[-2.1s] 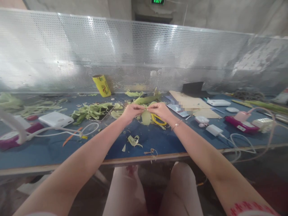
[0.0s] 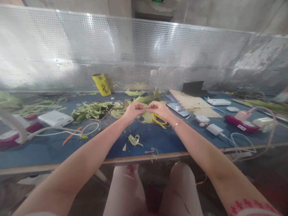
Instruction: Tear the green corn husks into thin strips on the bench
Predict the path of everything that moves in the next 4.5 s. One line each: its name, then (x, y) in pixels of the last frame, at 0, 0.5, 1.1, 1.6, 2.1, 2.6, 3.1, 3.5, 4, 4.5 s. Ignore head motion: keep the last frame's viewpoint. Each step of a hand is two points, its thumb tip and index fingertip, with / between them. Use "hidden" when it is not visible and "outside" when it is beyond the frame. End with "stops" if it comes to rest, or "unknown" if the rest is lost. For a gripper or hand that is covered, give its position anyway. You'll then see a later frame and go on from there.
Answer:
left hand: (147, 111)/(145, 107) (148, 110)/(145, 109) (147, 108)/(145, 107) (147, 109)/(145, 108) (147, 109)/(146, 107) (146, 104)/(145, 110) (146, 108)/(145, 107) (147, 107)/(144, 108) (146, 106)/(143, 107) (145, 108)/(144, 106)

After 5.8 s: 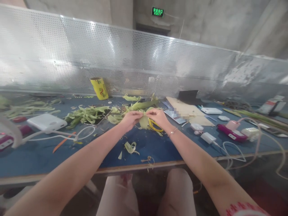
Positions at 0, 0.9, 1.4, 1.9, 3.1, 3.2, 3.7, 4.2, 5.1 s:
pale green corn husk piece: (144, 121) (143, 120) (144, 121) (143, 120) (144, 119) (142, 116) (136, 112) (131, 110) (123, 105)
yellow and red handled scissors: (154, 125) (154, 125) (154, 125) (154, 125) (154, 125) (154, 125) (155, 122) (164, 107) (154, 114)
left hand: (144, 116)/(142, 115) (142, 117)/(143, 114) (143, 116)/(142, 114) (144, 117)/(143, 115) (144, 118)/(144, 115) (142, 116)/(142, 112) (137, 112)/(136, 111) (134, 110)/(130, 110) (125, 104)/(121, 106)
right hand: (146, 116)/(146, 115) (145, 115)/(143, 114) (145, 115)/(143, 115) (145, 115)/(143, 115) (148, 114)/(147, 110) (154, 118)/(155, 116) (155, 122)/(156, 124) (157, 108)/(158, 108) (148, 112)/(149, 115)

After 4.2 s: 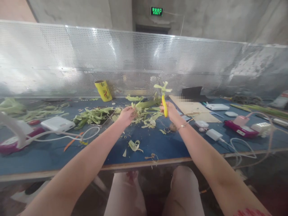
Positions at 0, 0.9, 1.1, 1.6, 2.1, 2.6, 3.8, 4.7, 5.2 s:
pale green corn husk piece: (134, 109) (126, 105) (127, 104) (126, 104) (128, 104) (129, 105) (131, 106) (132, 108) (134, 108)
yellow and red handled scissors: (165, 104) (155, 111) (149, 115) stops
left hand: (136, 109)/(133, 109) (128, 104)/(124, 106) (128, 104)/(124, 106) (126, 104)/(123, 105) (128, 104)/(125, 105) (131, 105)/(128, 105) (132, 106)/(130, 106) (133, 109)/(131, 107) (134, 109)/(133, 107)
right hand: (159, 106)/(161, 107) (150, 111)/(151, 113) (147, 120)/(149, 117) (146, 122)/(148, 120) (146, 123)/(147, 120) (145, 123)/(147, 121) (145, 120)/(148, 121) (148, 120)/(154, 116) (146, 121)/(154, 117)

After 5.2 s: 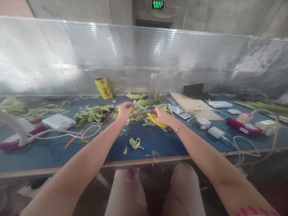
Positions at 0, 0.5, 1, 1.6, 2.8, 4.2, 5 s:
pale green corn husk piece: (134, 106) (135, 105) (135, 103) (136, 104) (147, 109) (146, 111) (147, 108)
yellow and red handled scissors: (151, 115) (151, 115) (151, 115) (157, 117) (159, 119) stops
left hand: (134, 107)/(133, 105) (135, 107)/(134, 105) (135, 106)/(128, 103) (136, 105)/(133, 105) (147, 110)/(143, 109) (144, 109)/(140, 109) (146, 110)/(141, 107)
right hand: (147, 119)/(155, 115) (148, 118)/(156, 116) (147, 116)/(155, 118) (154, 116)/(160, 117) (147, 111)/(148, 110) (147, 112)/(148, 112) (148, 110)/(148, 106)

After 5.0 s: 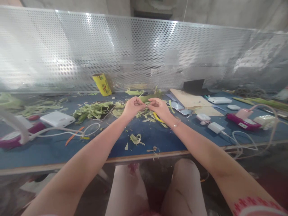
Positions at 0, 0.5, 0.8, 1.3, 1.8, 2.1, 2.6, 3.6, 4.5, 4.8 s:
pale green corn husk piece: (147, 104) (157, 99) (157, 98) (156, 100) (155, 100) (155, 100) (154, 101) (155, 101) (154, 101) (156, 98)
left hand: (146, 106)/(141, 103) (124, 102)/(125, 99) (116, 105)/(119, 100) (122, 113)/(120, 112) (122, 109)/(123, 110) (122, 104)/(122, 102) (134, 114)/(134, 114) (119, 96)/(118, 94) (113, 100)/(114, 97) (132, 108)/(134, 108)
right hand: (148, 106)/(148, 103) (159, 99)/(158, 99) (159, 98)/(159, 98) (158, 100)/(157, 100) (158, 100)/(157, 101) (157, 101)/(157, 101) (157, 101)/(156, 101) (157, 101)/(156, 101) (156, 101)/(155, 101) (159, 97)/(158, 97)

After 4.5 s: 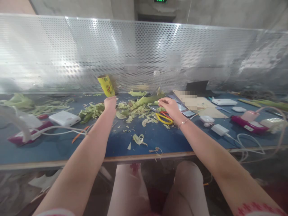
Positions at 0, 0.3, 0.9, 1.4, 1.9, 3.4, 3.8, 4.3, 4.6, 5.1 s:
yellow and red handled scissors: (163, 116) (163, 116) (163, 116) (163, 116) (161, 115) (170, 100) (171, 99) (169, 101) stops
left hand: (117, 101)/(118, 97) (135, 108)/(137, 108) (145, 118)/(146, 118) (145, 115)/(146, 116) (145, 113)/(147, 113) (132, 110)/(131, 111) (132, 106)/(131, 108) (130, 106)/(130, 107) (135, 112)/(135, 111) (119, 100)/(121, 99)
right hand: (159, 102)/(158, 102) (162, 98)/(161, 98) (163, 104)/(162, 105) (159, 112)/(160, 113) (161, 109)/(162, 108) (172, 94)/(172, 95) (173, 93)/(173, 93) (169, 96)/(169, 97) stops

